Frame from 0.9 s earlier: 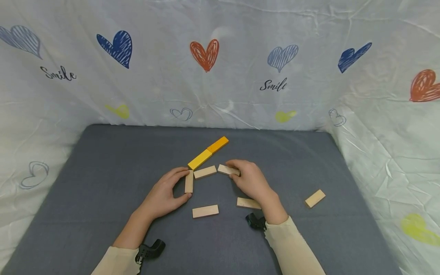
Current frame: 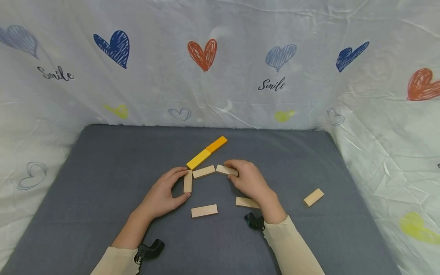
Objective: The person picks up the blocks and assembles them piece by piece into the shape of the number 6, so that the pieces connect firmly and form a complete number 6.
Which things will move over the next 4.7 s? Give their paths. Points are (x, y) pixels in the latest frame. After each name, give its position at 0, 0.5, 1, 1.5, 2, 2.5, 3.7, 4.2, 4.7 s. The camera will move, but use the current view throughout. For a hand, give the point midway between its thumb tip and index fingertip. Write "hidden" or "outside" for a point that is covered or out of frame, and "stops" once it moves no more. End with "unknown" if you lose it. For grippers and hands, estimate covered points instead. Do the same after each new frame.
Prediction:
right hand: (224, 171) (226, 167) (237, 164) (253, 168) (276, 174) (294, 182) (313, 195) (313, 195) (310, 192)

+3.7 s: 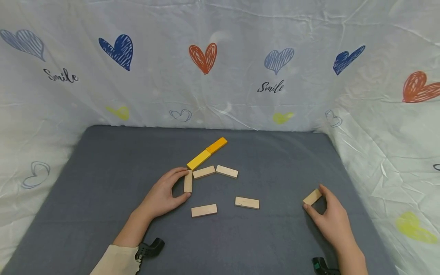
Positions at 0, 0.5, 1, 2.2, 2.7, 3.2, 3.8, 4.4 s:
plain wooden block: (313, 197) (312, 197) (310, 194) (288, 183) (279, 181) (273, 180) (260, 179) (250, 181)
right hand: (311, 195) (311, 195) (309, 192) (288, 183) (279, 180) (272, 179) (259, 178) (248, 181)

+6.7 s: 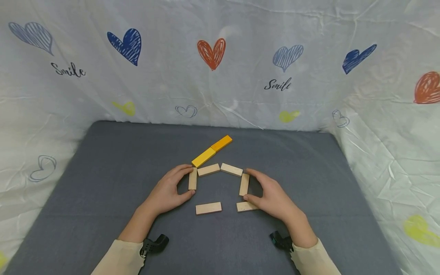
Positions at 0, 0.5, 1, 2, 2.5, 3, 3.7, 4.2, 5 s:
plain wooden block: (248, 205) (248, 205) (248, 205) (248, 207) (247, 207) (238, 205) (231, 203) stops
right hand: (244, 184) (250, 193) (252, 201) (250, 204) (248, 204) (239, 201) (231, 200) stops

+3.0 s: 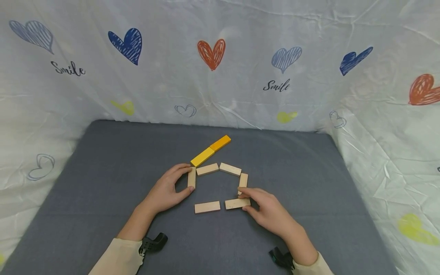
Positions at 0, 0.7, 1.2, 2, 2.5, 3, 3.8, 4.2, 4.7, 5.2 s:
plain wooden block: (237, 203) (230, 202) (228, 201) (228, 201) (227, 201) (227, 201) hidden hidden hidden hidden
plain wooden block: (207, 207) (207, 207) (207, 207) (207, 207) (207, 207) (207, 207) (207, 207) (202, 207) (201, 205) (201, 200)
right hand: (238, 200) (230, 199) (228, 198) (228, 198) (226, 200) (217, 202) (200, 208) (200, 208) (199, 205) (198, 201)

